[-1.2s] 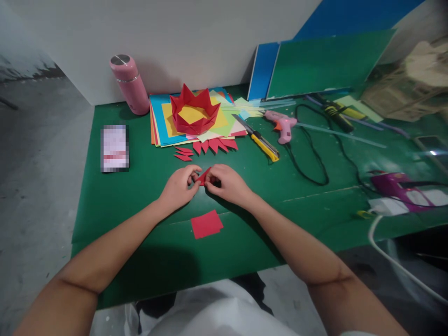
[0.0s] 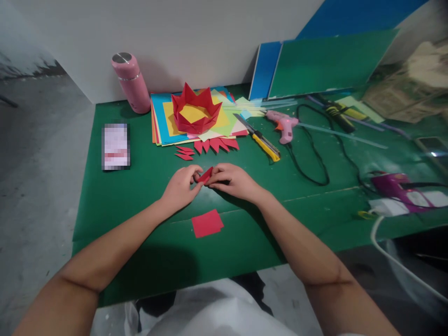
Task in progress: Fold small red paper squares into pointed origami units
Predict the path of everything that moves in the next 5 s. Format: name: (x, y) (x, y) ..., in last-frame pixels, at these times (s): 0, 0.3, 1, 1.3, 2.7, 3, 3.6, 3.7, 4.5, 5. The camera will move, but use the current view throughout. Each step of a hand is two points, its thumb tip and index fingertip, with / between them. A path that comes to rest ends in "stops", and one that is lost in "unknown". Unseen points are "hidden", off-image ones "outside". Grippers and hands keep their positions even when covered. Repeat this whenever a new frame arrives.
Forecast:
small folded red paper: (206, 176) (206, 175) (206, 175) (207, 175) (212, 174) (213, 173) (213, 177) (213, 178) (214, 181) (214, 182)
left hand: (202, 182)/(203, 174) (200, 182)/(203, 173) (201, 181)/(204, 174) (201, 181)/(204, 174) (193, 174)/(200, 167) (197, 183)/(209, 177) (198, 183)/(211, 180) (198, 184)/(212, 181) (198, 181)/(208, 180) (198, 183)/(207, 181)
right hand: (208, 185)/(205, 185) (209, 184)/(204, 186) (209, 185)/(204, 186) (209, 186)/(205, 187) (216, 175)/(206, 166) (216, 175)/(208, 167) (215, 171)/(210, 169) (215, 172)/(208, 168) (214, 172)/(210, 175) (214, 173)/(209, 177)

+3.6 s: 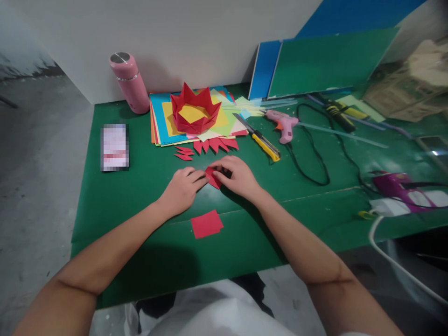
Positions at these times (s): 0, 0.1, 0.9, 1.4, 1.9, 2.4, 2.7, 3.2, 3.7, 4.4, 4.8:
right hand: (214, 172)/(209, 169) (214, 172)/(208, 169) (213, 172)/(209, 175) (213, 173)/(208, 177) (214, 174)/(209, 177) (215, 176)/(208, 178) (224, 170)/(212, 174) (212, 173)/(212, 175) (212, 176)/(211, 177) stops

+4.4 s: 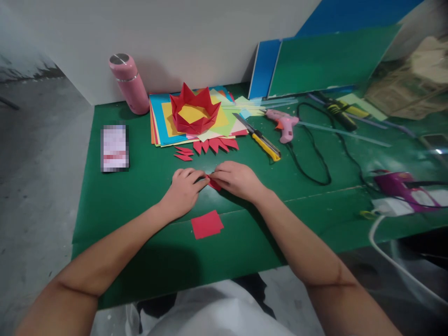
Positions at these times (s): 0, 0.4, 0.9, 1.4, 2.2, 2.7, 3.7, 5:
small folded red paper: (214, 184) (215, 185) (215, 184) (215, 184) (214, 183) (216, 180) (212, 177) (211, 173)
right hand: (212, 178)/(210, 178) (213, 178)/(212, 179) (212, 178)/(212, 178) (212, 178)/(212, 179) (216, 180)/(217, 182) (225, 174)/(223, 176) (215, 183)/(211, 182) (211, 178)/(212, 179)

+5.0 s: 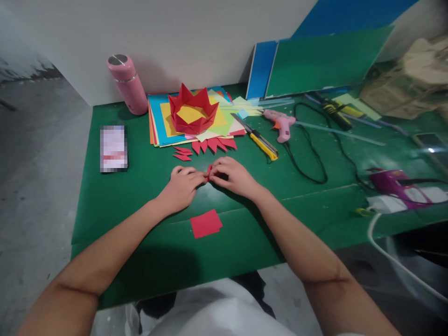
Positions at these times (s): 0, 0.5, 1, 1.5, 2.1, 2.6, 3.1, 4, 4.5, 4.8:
left hand: (194, 184)/(207, 184) (194, 185)/(206, 185) (194, 185)/(208, 183) (195, 185)/(207, 183) (197, 184)/(211, 184) (198, 188)/(212, 186) (201, 192)/(216, 185) stops
right hand: (210, 177)/(211, 179) (208, 176)/(211, 179) (208, 176)/(211, 178) (207, 176)/(211, 178) (212, 175)/(212, 176) (228, 160)/(218, 161) (215, 171)/(212, 168) (213, 168)/(212, 170) (212, 172)/(212, 174) (212, 172)/(209, 174)

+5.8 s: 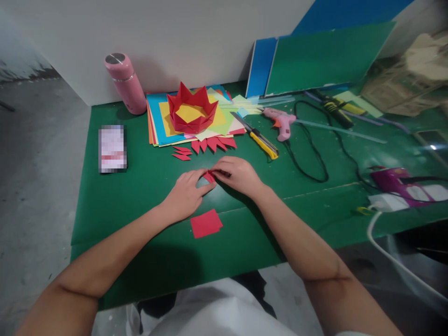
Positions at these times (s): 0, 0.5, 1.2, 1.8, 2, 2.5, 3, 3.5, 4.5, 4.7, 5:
left hand: (199, 192)/(214, 184) (199, 192)/(214, 185) (199, 193)/(214, 185) (199, 193)/(213, 185) (199, 193)/(214, 185) (199, 193)/(214, 185) (199, 191)/(213, 182) (194, 184)/(208, 177) (196, 184)/(208, 179) stops
right hand: (213, 171)/(210, 173) (213, 171)/(212, 173) (212, 172)/(210, 174) (213, 173)/(209, 176) (214, 175)/(209, 176) (213, 175)/(209, 175) (214, 179)/(208, 174) (218, 174)/(206, 176) (212, 183)/(212, 180) (211, 180)/(211, 180) (211, 178)/(213, 179)

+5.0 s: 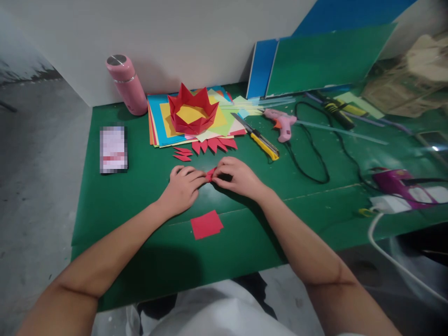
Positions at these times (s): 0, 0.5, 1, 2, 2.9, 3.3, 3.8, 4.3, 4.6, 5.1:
left hand: (196, 185)/(210, 181) (197, 185)/(210, 181) (198, 186)/(212, 183) (198, 187)/(211, 183) (204, 182)/(204, 177) (203, 176)/(201, 182) stops
right hand: (212, 179)/(214, 180) (212, 177)/(214, 180) (212, 176)/(215, 180) (212, 177)/(215, 176) (210, 177)/(211, 178) (204, 181)/(210, 178) (204, 175)/(209, 178) (205, 176)/(208, 176) (204, 177)/(205, 179) (207, 179)/(202, 180)

